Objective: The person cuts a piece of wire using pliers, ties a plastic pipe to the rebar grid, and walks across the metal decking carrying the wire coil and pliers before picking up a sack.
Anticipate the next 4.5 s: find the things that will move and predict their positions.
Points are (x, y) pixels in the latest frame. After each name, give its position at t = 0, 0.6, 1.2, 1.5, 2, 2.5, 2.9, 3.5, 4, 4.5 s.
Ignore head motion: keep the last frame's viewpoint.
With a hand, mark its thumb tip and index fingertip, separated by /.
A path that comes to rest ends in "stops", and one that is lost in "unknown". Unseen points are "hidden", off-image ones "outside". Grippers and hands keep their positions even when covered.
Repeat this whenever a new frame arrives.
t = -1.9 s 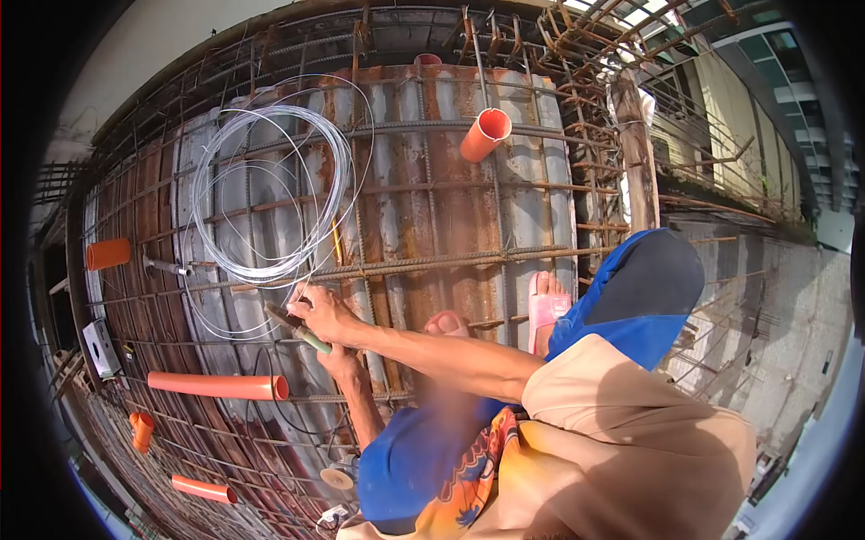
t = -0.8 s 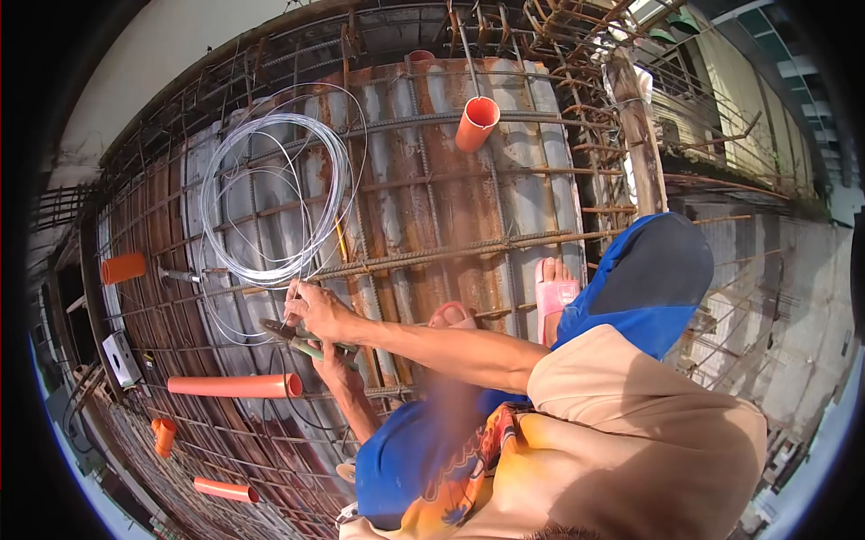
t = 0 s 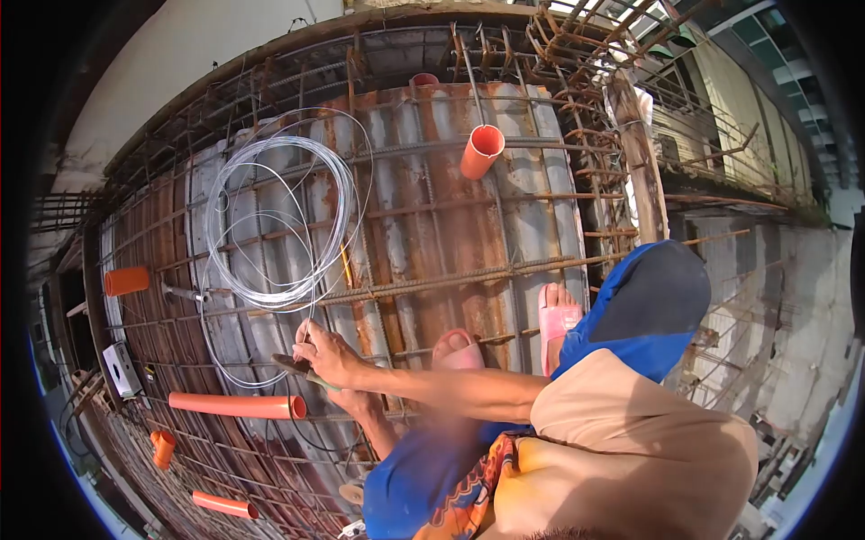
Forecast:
green-handled pliers: (305, 371) (308, 371) (311, 369) (316, 362) (305, 344) (314, 346) (300, 368) (282, 369) (385, 378) (385, 376)
length of silver tie wire: (251, 385) (252, 386) (255, 386) (257, 383) (247, 364) (249, 357) (246, 347) (256, 199) outside (109, 56)
left hand: (329, 338)/(323, 333) (335, 343)/(327, 338) (349, 360)/(339, 352) (353, 351)/(344, 344) (322, 351)/(340, 358) (332, 353)/(347, 356) (311, 378)/(329, 369) (307, 373)/(324, 372) (395, 392)/(380, 394) (166, 185)/(126, 199)
right hand: (298, 344)/(303, 343) (297, 345)/(304, 342) (300, 334)/(306, 343) (302, 327)/(309, 335) (288, 319)/(293, 325) (285, 299)/(290, 305) (262, 308)/(267, 316) (253, 286)/(259, 292) (289, 43)/(289, 46) (533, 36)/(502, 101)

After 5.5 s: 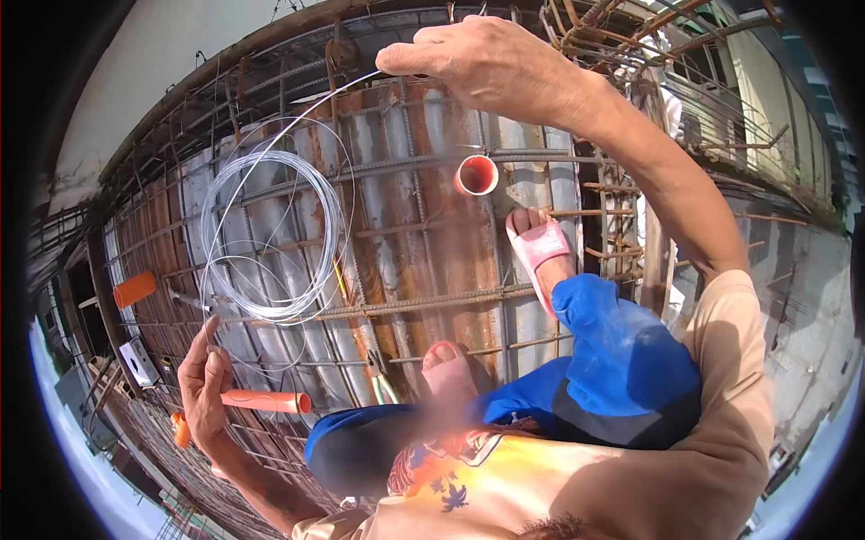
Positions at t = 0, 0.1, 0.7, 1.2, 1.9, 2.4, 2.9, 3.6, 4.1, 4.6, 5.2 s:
length of silver tie wire: (264, 148) (261, 122) (358, 45) (234, 179) (262, 185) (180, 328) (289, 235) (260, 59) (273, 25) outside (373, 0)
left hand: (213, 349)/(211, 319) (179, 290)/(174, 255) (256, 150)/(260, 130) (206, 283)/(208, 256) (221, 295)/(213, 266) (196, 463)/(175, 435) (268, 293)/(268, 274) (398, 33)/(400, 36) (423, 26)/(419, 28) (434, 34)/(443, 33) (449, 40)/(445, 42)
right hand: (435, 68)/(397, 62) (408, 67)/(377, 56) outside (548, 9)/(523, 10) (442, 107)/(439, 104) (463, 141)/(467, 139) (463, 145)/(459, 147) (481, 80)/(479, 68) (445, 69)/(449, 72) (455, 81)/(457, 80) (452, 111)/(454, 89)

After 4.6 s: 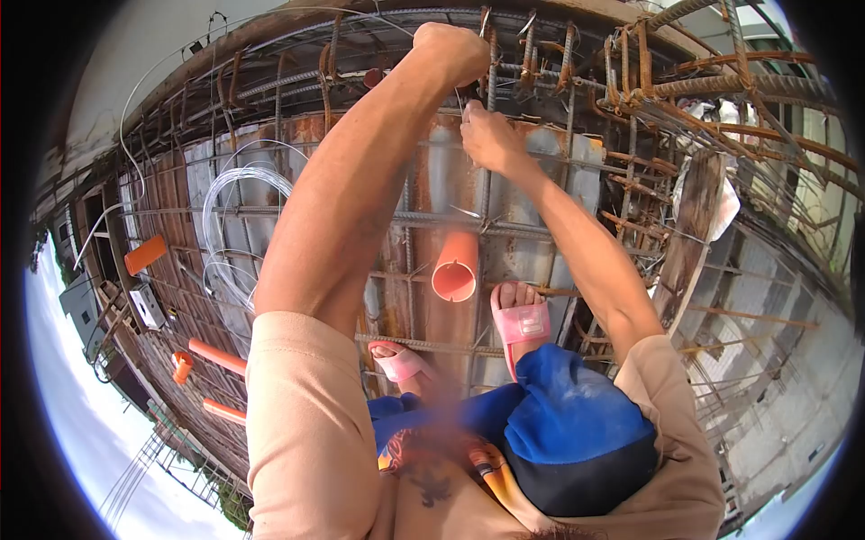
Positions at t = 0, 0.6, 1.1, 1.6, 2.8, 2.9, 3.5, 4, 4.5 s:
length of silver tie wire: (270, 16) (372, 6) outside (334, 180) (353, 245) (353, 242) (357, 241) (367, 247) (358, 252)
left hand: (441, 74)/(458, 67) (469, 72)/(465, 71) (475, 78)/(471, 76) (450, 126)/(436, 125) (449, 189)/(453, 187) (447, 188)/(450, 187) (445, 193)/(448, 194) (450, 209)/(452, 204) (449, 206)/(451, 205)
right hand: (467, 130)/(472, 124) (455, 169)/(467, 134) (464, 156)/(465, 128) (471, 170)/(468, 147) (465, 172)/(473, 161) (461, 184)/(466, 162) (473, 159)/(475, 156) (456, 140)/(466, 133) (477, 128)/(461, 154)

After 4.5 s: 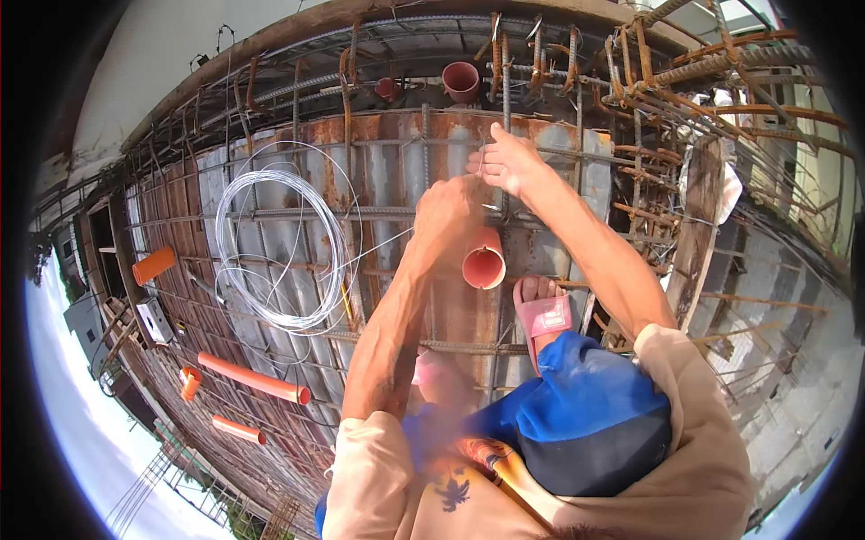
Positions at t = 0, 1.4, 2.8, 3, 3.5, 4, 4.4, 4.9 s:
length of silver tie wire: (385, 243) (389, 229) (391, 258) (392, 258) (389, 251) (391, 250) (376, 286) (338, 351)
left hand: (476, 195)/(476, 195) (486, 172)/(481, 178) (468, 187)/(471, 185) (466, 185)/(469, 186) (469, 174)/(472, 179) (479, 176)/(477, 177) (462, 221)/(453, 214) (418, 320)/(408, 292)
right hand: (495, 124)/(480, 151) (474, 157)/(497, 156) (488, 143)/(490, 136) (503, 137)/(498, 152) (494, 140)/(480, 151) (479, 141)/(476, 157) (479, 145)/(477, 152) (429, 165)/(448, 166)

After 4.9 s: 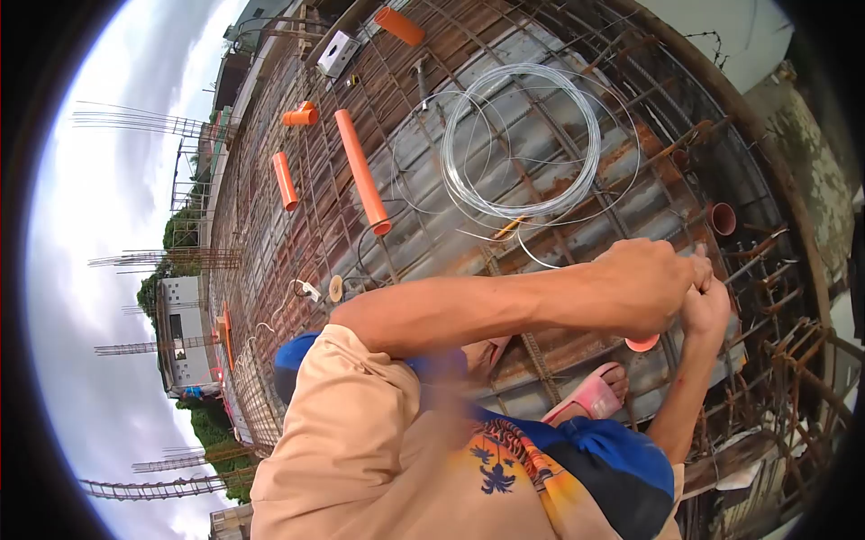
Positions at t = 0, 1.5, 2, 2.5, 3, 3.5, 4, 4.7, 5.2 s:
green-handled pliers: hidden (414, 179) (740, 310) (709, 296) (714, 295) (711, 306) (736, 330) (724, 290) (719, 285)
length of silver tie wire: (530, 254) (683, 238) hidden hidden hidden hidden hidden hidden hidden
left hand: (649, 318)/(657, 297) (407, 205)/(396, 209) (716, 320)/(704, 300) (689, 314)/(675, 290) (698, 309)/(682, 302) (716, 306)/(703, 315) (717, 331)/(709, 316) (701, 289)/(712, 270) (695, 287)/(706, 270)
right hand: (701, 251)/(710, 268) (668, 224)/(650, 213) (617, 217)/(591, 213) unknown

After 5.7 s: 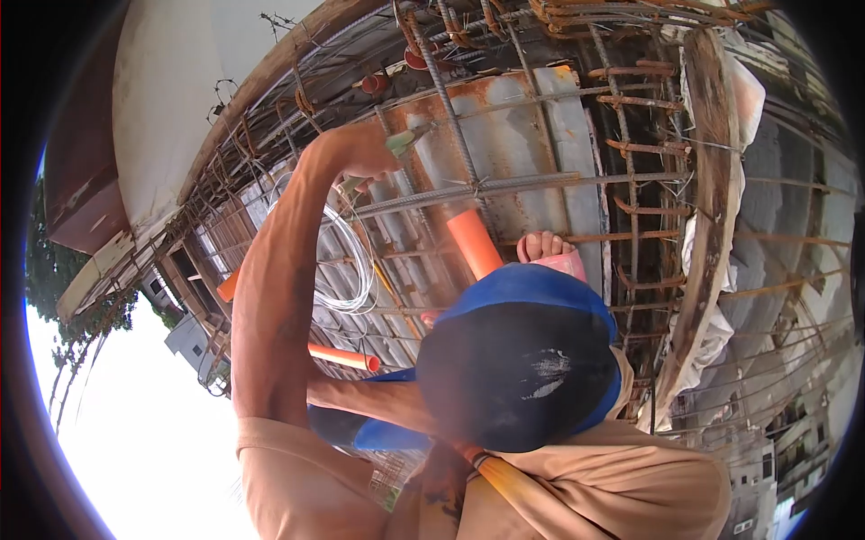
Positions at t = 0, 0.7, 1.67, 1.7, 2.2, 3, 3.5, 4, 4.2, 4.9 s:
green-handled pliers: (404, 139) (311, 156) (344, 312) stops
length of silver tie wire: hidden hidden (337, 319) (341, 314) (360, 301) (397, 387) (360, 400) (351, 390) (349, 387) (362, 381)
short orange plastic pipe: (476, 244) (476, 244) (476, 244) (476, 244) (476, 244) (476, 244) (477, 253) (448, 257) (445, 250) (446, 228)
left hand: (397, 168)/(375, 176) (310, 179)/(293, 198) (355, 227)/(372, 221) (366, 220)/(381, 214) (362, 319)/(379, 304) (405, 428)/(415, 411) (361, 419)/(372, 406) (359, 419)/(370, 407) (358, 419)/(368, 407) (372, 424)/(380, 412)

